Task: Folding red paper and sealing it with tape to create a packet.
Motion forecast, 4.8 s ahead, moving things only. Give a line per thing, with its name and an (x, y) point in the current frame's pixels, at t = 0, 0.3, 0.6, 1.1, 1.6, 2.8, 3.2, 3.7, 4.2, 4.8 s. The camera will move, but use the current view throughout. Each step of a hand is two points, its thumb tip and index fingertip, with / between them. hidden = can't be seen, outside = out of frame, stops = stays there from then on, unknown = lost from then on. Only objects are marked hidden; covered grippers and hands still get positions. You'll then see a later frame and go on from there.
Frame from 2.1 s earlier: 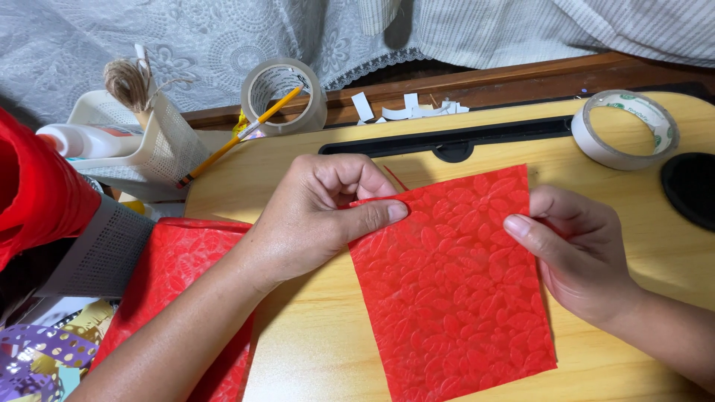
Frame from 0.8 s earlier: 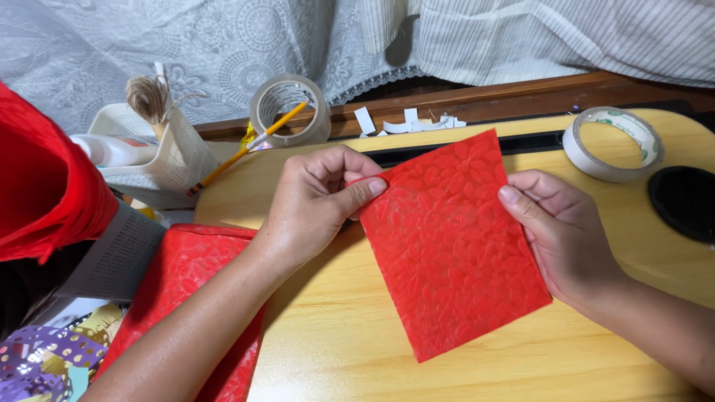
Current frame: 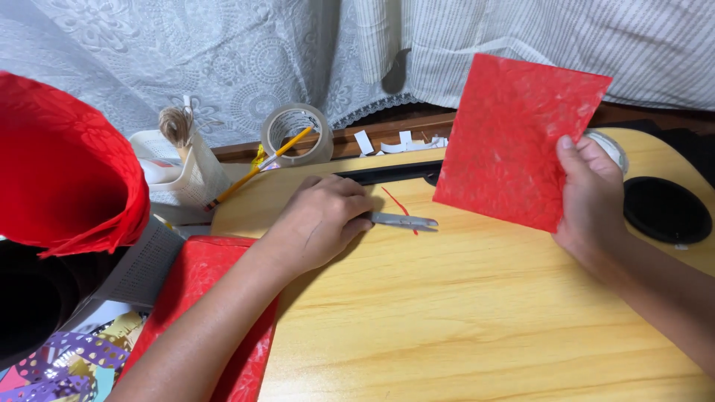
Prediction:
folded red embossed paper: (520, 142) (524, 139) (499, 157) (492, 248) (545, 226) (493, 185) (494, 214) (485, 230) (491, 226) (487, 232)
black-handled scissors: (372, 217) (372, 200) (353, 171) (369, 182) (352, 194) stops
left hand: (369, 223)/(378, 208) (366, 204)/(356, 200) (337, 175)/(335, 181) (359, 195)/(342, 191) (491, 202)/(459, 141) (425, 159)/(425, 170) (430, 211)/(420, 213) (428, 218)/(450, 210) (415, 204)/(406, 218) (438, 173)/(450, 199)
right hand: (563, 139)/(550, 133) (575, 138)/(560, 132) (552, 146)/(547, 142) (515, 206)/(509, 210) (581, 193)/(582, 191) (585, 204)/(584, 199) (577, 205)/(581, 200) (549, 244)/(548, 208) (546, 245)/(546, 208) (528, 258)/(537, 207)

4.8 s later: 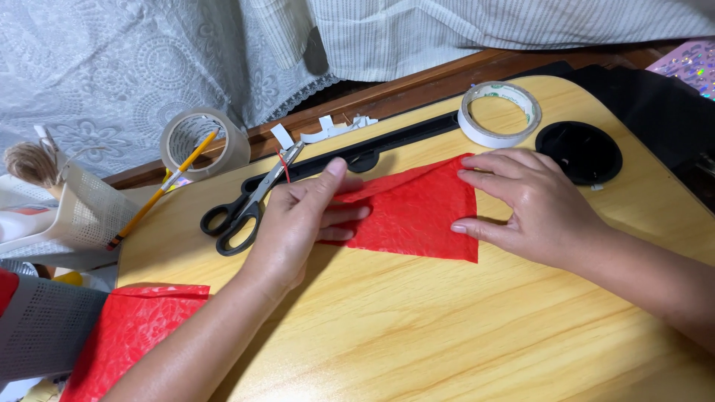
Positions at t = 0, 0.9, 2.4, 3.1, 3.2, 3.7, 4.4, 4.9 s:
folded red embossed paper: (411, 212) (423, 241) (394, 199) (387, 201) (393, 201) (392, 221) stops
white double-sided tape roll: (499, 114) (499, 114) (499, 114) (499, 114) (499, 114) (504, 114) (469, 158) (474, 186)
left hand: (339, 162)/(367, 185) (425, 270)/(446, 273) (322, 197)/(323, 156) (404, 258)/(415, 235) (408, 256)/(417, 235) (430, 168)/(440, 123) (433, 171)/(441, 145) (471, 193)/(481, 157)
right hand: (459, 229)/(459, 175) (464, 228)/(469, 166) (484, 229)/(461, 224) (477, 230)/(465, 236) (506, 186)/(490, 193) (511, 149)/(511, 139) (509, 186)/(509, 142) (493, 206)/(484, 171)

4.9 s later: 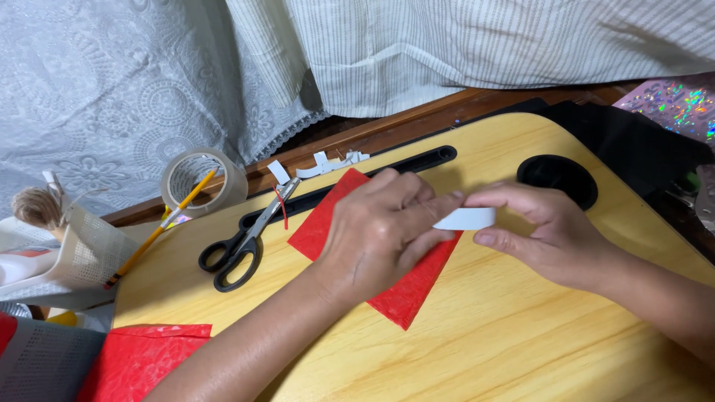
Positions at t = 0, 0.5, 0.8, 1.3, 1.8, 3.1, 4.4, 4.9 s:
black-handled scissors: (250, 234) (250, 234) (250, 234) (250, 234) (250, 234) (250, 234) (228, 180) (287, 249)
white double-sided tape roll: (458, 219) (458, 212) (454, 207) (455, 212) (461, 237) (450, 246) (446, 251) (442, 250)
thin red paper sliver: (283, 207) (283, 207) (283, 207) (283, 207) (283, 207) (283, 207) (227, 132) hidden
left hand: (454, 228)/(461, 195) (437, 225)/(444, 192) (443, 219)/(447, 189) (450, 221)/(447, 190) (430, 208)/(440, 189) (428, 226)/(419, 236) (218, 192)/(217, 180) (268, 258)/(257, 232)
right hand: (478, 237)/(468, 203) (512, 232)/(480, 213) (479, 224)/(473, 192) (477, 222)/(483, 206) (496, 250)/(493, 213) (466, 281)/(472, 183) (466, 280)/(468, 185) (465, 279)/(463, 186)

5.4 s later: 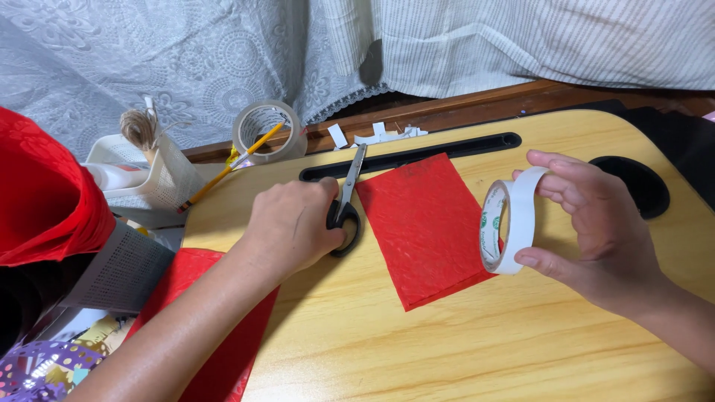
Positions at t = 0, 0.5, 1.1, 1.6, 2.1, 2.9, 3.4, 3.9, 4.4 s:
black-handled scissors: (344, 201) (307, 176) (396, 197) (426, 202) (446, 201) (447, 201) (313, 191) (298, 198) (320, 179)
white double-sided tape roll: (506, 226) (508, 226) (511, 225) (511, 228) (510, 227) (509, 228) (510, 227) (507, 235) (579, 150)
short strip of white tape: hidden hidden hidden hidden hidden hidden (528, 157) (534, 137) (566, 86)
left hand: (334, 228)/(321, 214) (282, 193)/(289, 173) (356, 216)/(375, 193) (387, 215)/(404, 196) (410, 212)/(407, 203) (397, 201)/(395, 206) (295, 213)/(289, 203) (282, 229)/(256, 216) (316, 204)/(309, 207)
right hand: (522, 261)/(545, 168) (519, 260)/(545, 166) (522, 261)/(553, 170) (521, 263)/(550, 175) (522, 264)/(551, 176) (523, 265)/(550, 178) (519, 262)/(558, 156) (507, 279)/(563, 146) (556, 173)/(567, 79)

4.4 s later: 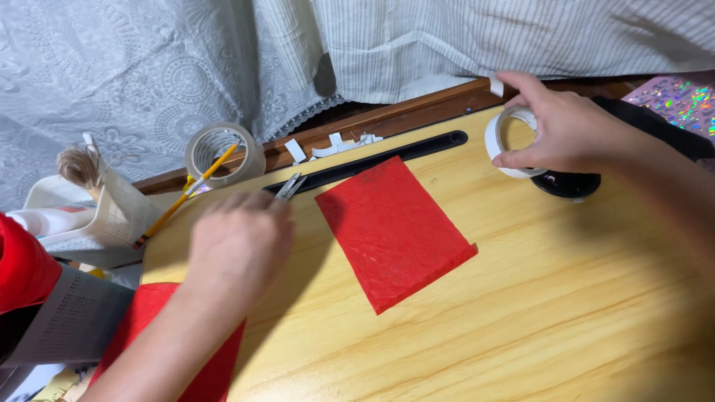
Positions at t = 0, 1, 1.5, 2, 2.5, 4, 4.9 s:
folded red embossed paper: (393, 232) (393, 232) (393, 232) (360, 217) (371, 213) (376, 233) (376, 233)
black-handled scissors: (279, 197) (254, 230) stops
short strip of white tape: (496, 85) (433, 176) (420, 143) (398, 129) (409, 160) (440, 209) (432, 222)
left hand: (278, 221)/(271, 226) (419, 165)/(418, 164) (388, 136)/(396, 143) (378, 129)/(378, 134) (392, 155)/(388, 156) (430, 197)/(421, 199) (426, 207)/(425, 210)
right hand: (499, 165)/(497, 78) (474, 211)/(440, 165) (458, 235)/(455, 225) (427, 208)/(424, 218) (458, 286)/(420, 235) (439, 263)/(448, 152) (441, 260)/(425, 187)

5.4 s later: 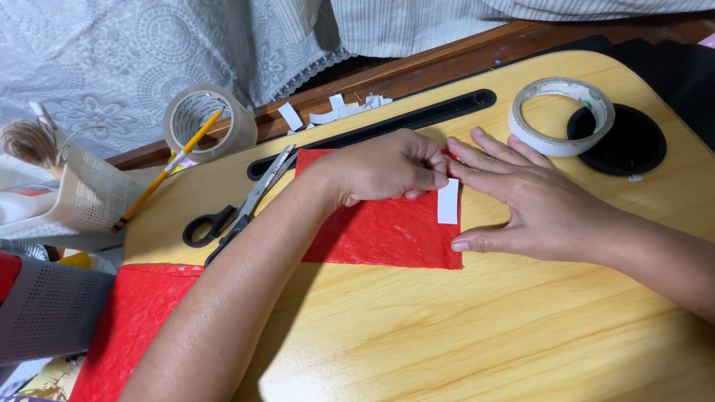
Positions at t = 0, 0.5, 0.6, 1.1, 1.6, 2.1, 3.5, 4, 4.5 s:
left hand: (445, 182)/(434, 192) (447, 184)/(434, 195) (447, 183)/(435, 196) (447, 184)/(440, 192) (445, 186)/(436, 196) (442, 185)/(436, 194) (438, 189)/(435, 187) (450, 197)/(417, 177) (451, 197)/(415, 177)
right hand: (456, 248)/(439, 159) (459, 249)/(441, 161) (459, 249)/(441, 160) (458, 249)/(443, 160) (459, 250)/(444, 161) (458, 249)/(442, 162) (456, 248)/(465, 119) (459, 250)/(458, 141) (467, 252)/(447, 218)

